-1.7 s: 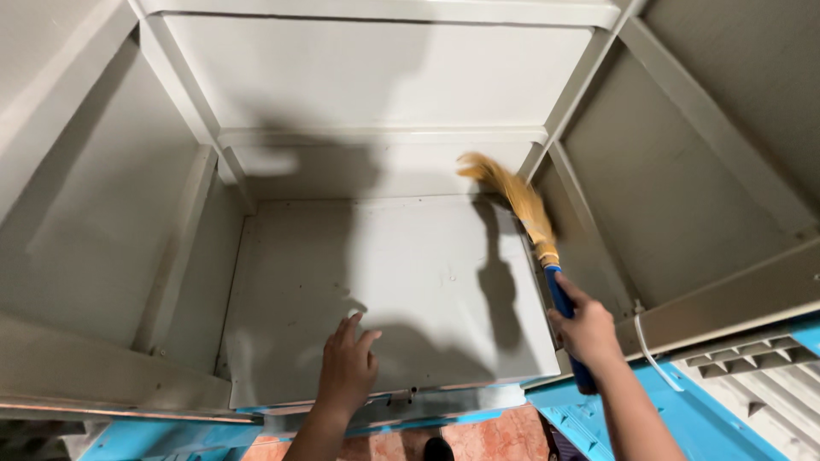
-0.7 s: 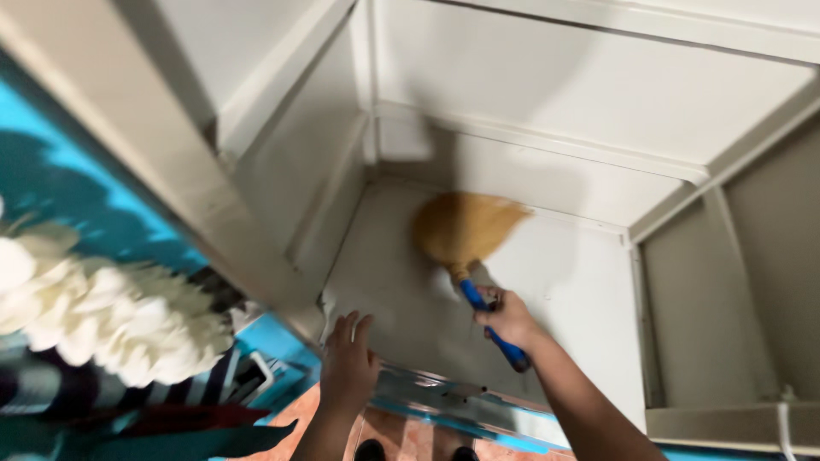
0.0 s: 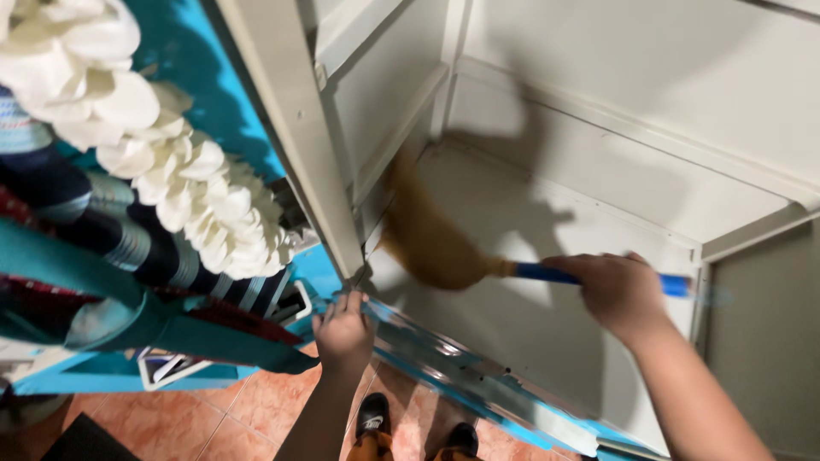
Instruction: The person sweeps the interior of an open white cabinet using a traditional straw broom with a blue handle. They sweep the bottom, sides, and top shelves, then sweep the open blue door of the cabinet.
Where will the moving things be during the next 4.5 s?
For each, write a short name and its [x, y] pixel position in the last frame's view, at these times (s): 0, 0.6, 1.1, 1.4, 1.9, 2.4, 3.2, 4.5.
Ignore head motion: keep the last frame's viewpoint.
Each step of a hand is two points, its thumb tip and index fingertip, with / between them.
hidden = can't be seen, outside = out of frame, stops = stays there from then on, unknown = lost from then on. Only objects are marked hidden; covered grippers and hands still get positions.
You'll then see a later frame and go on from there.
straw broom with blue handle: [493, 266] [471, 313] [476, 359] [521, 245] [535, 268] [481, 302] [465, 267] [531, 165]
left hand: [364, 311]/[363, 297] [357, 315]/[354, 299] [359, 312]/[358, 293] [356, 307]/[358, 286] [360, 310]/[362, 282] [370, 291]/[372, 253] [445, 281]/[457, 254] [360, 276]/[328, 225]
right hand: [590, 286]/[549, 263] [560, 303]/[522, 291] [560, 357]/[519, 347] [594, 298]/[583, 266] [637, 315]/[611, 283] [577, 337]/[548, 306] [525, 310]/[515, 251] [566, 149]/[586, 159]

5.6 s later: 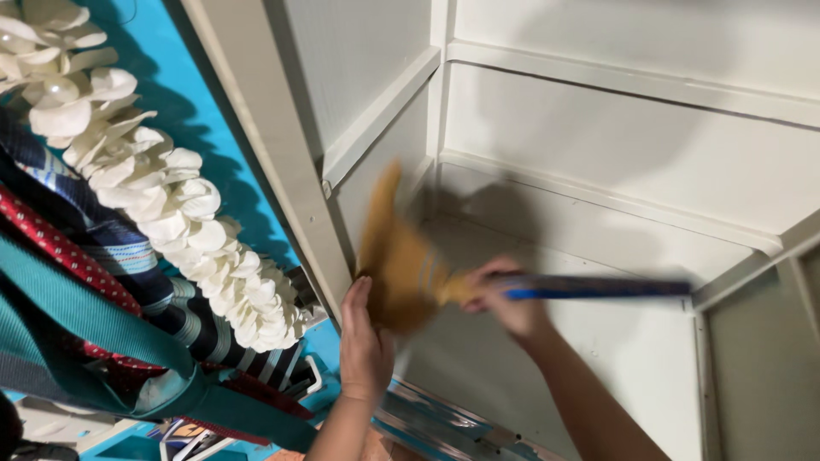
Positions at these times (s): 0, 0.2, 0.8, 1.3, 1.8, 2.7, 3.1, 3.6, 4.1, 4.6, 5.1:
straw broom with blue handle: [451, 288] [515, 253] [464, 254] [452, 349] [494, 263] [464, 263] [458, 233] [464, 258] [466, 278] [497, 245] [510, 252]
left hand: [374, 329]/[365, 278] [379, 330]/[369, 280] [382, 341]/[382, 327] [391, 346]/[389, 322] [390, 357]/[389, 338] [371, 359]/[375, 336] [374, 352]/[380, 330] [377, 348]/[380, 324] [374, 352]/[378, 332] [376, 356]/[378, 338] [385, 352]/[386, 332]
right hand: [481, 279]/[481, 279] [536, 248]/[541, 247] [476, 264]/[489, 257] [468, 328]/[468, 322] [505, 267]/[500, 263] [492, 256]/[487, 253] [474, 242]/[471, 234] [486, 246]/[481, 246] [492, 265]/[487, 264] [510, 258]/[510, 252] [518, 274]/[517, 267]

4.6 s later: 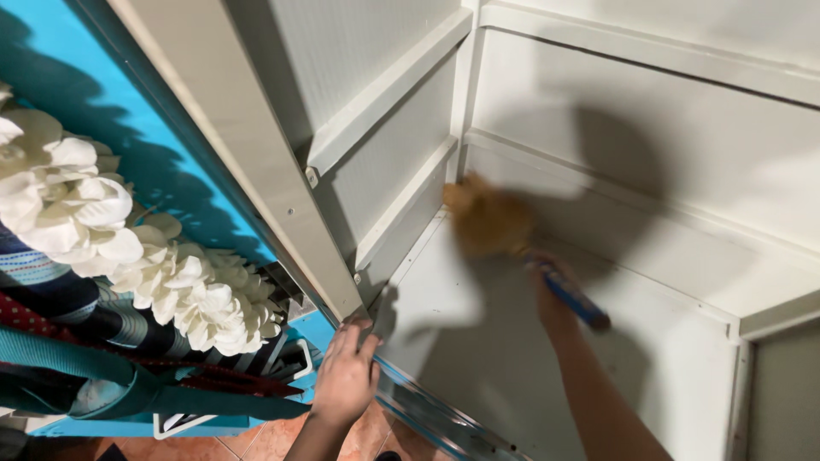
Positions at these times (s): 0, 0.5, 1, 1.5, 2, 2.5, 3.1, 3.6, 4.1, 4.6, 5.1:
straw broom with blue handle: [520, 250] [534, 259] [505, 363] [709, 361] outside [591, 388] [616, 459] outside outside outside [569, 393]
left hand: [372, 363]/[375, 343] [382, 359]/[385, 336] [477, 395]/[486, 345] [545, 367]/[574, 337] [518, 401]/[542, 390] [509, 400]/[539, 366] [577, 449]/[579, 438] [671, 455]/[734, 426] [601, 438]/[647, 416] [564, 410]/[611, 373] [549, 422]/[590, 379]
right hand: [533, 266]/[534, 258] [541, 285]/[540, 277] [563, 371]/[562, 358] [708, 414]/[736, 411] outside [596, 450]/[596, 431] outside outside outside outside outside

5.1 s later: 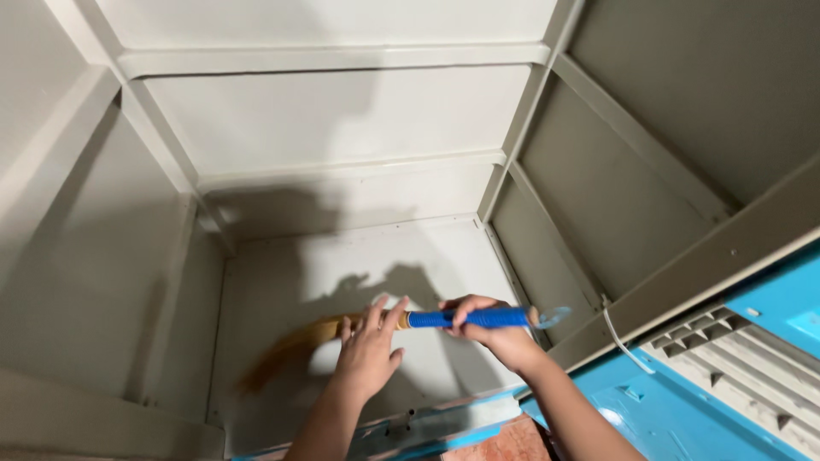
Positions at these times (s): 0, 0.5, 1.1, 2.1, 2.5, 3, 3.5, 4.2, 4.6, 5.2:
straw broom with blue handle: [395, 320] [498, 275] [519, 244] [527, 256] [544, 180] [554, 175] [531, 208] [496, 208] [517, 244] [547, 217]
left hand: [401, 352]/[404, 300] [405, 333]/[410, 286] [398, 342]/[406, 305] [398, 328]/[406, 293] [404, 328]/[413, 291] [403, 323]/[411, 288] [418, 314]/[418, 289] [506, 258]/[503, 239] [458, 275]/[454, 243] [443, 288]/[440, 254]
right hand: [459, 333]/[458, 325] [523, 297]/[506, 293] [544, 277]/[545, 261] [537, 282]/[544, 266] [561, 266]/[556, 248] [577, 251]/[566, 241] [546, 297]/[537, 285] [510, 307]/[522, 247] [538, 308]/[541, 255] [558, 304]/[574, 248]

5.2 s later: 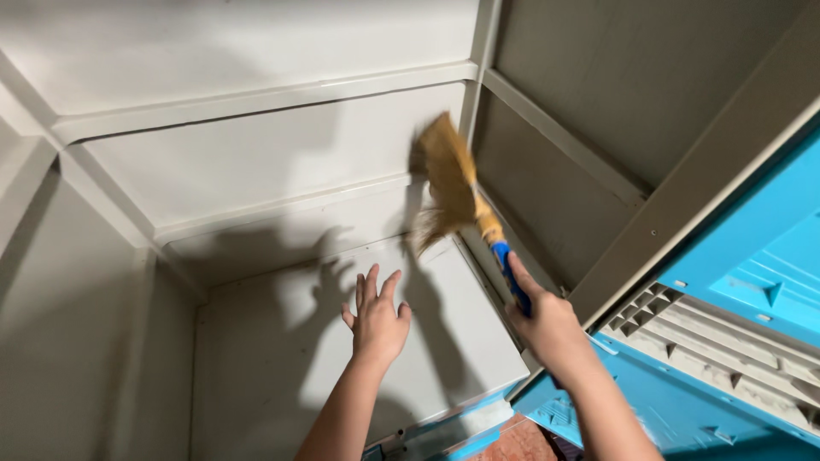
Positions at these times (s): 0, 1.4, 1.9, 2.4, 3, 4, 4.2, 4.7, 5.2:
straw broom with blue handle: [488, 225] [352, 321] [302, 426] [304, 444] [268, 429] [443, 319] [501, 330] [482, 362] [368, 343]
left hand: [404, 308]/[397, 274] [289, 413]/[272, 379] [244, 456]/[214, 422] [247, 433]/[221, 413] [299, 406]/[284, 403] [344, 412]/[326, 380] [364, 406]/[351, 371] [372, 399]/[359, 367] [322, 333]/[318, 321]
right hand: [511, 307]/[518, 251] [398, 362]/[375, 331] [382, 340]/[341, 364] [387, 388]/[345, 391] [352, 322]/[356, 293] [503, 337]/[491, 325] [501, 345]/[502, 347] [495, 376]/[485, 368] [450, 369]/[414, 344]

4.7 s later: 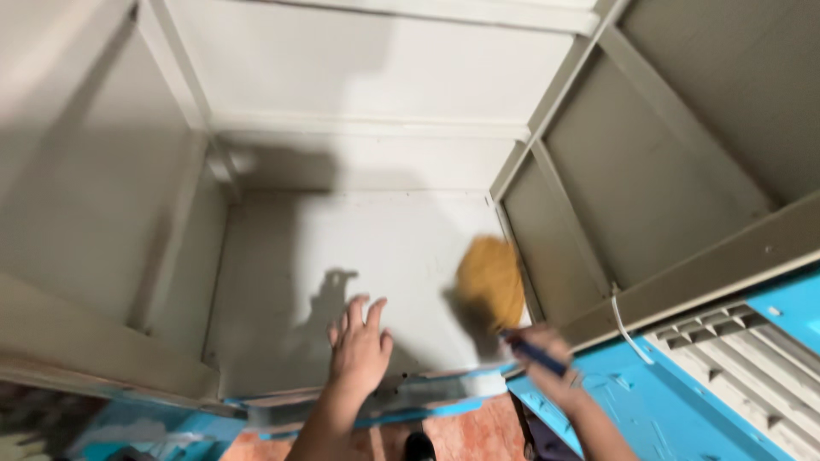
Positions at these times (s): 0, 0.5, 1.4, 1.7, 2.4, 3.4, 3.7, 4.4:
straw broom with blue handle: [506, 332] [398, 283] outside outside outside outside outside outside
left hand: [390, 336]/[383, 303] [356, 261]/[355, 248] [296, 149]/[276, 101] [237, 144]/[215, 92] [208, 22]/outside outside [30, 31]/outside [108, 80]/[78, 8]
right hand: [516, 348]/[508, 339] [495, 329]/[457, 295] outside outside [475, 77]/outside [647, 33]/outside [471, 73]/outside [547, 114]/[694, 31]

